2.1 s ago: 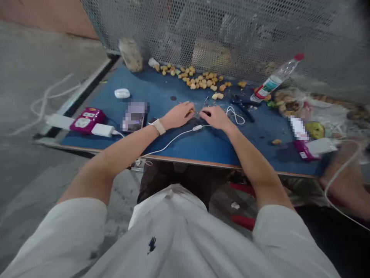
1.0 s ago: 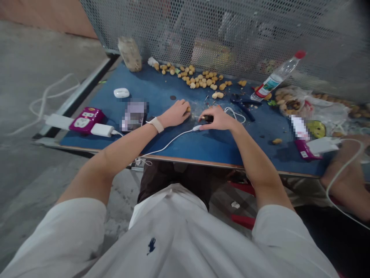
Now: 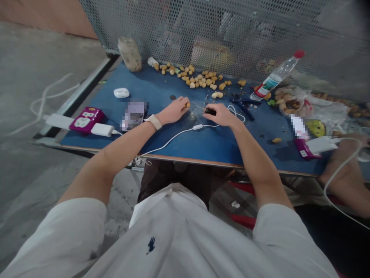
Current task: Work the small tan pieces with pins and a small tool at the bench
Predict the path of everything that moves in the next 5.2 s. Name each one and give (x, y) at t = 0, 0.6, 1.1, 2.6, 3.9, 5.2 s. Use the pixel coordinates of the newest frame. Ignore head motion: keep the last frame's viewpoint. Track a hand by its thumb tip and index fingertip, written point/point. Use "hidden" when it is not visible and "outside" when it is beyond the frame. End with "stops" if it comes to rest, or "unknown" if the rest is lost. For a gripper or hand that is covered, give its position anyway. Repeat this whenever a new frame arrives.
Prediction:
right hand: (201, 116)/(205, 116) (195, 112)/(199, 115) (194, 112)/(200, 116) (196, 110)/(201, 116) stops

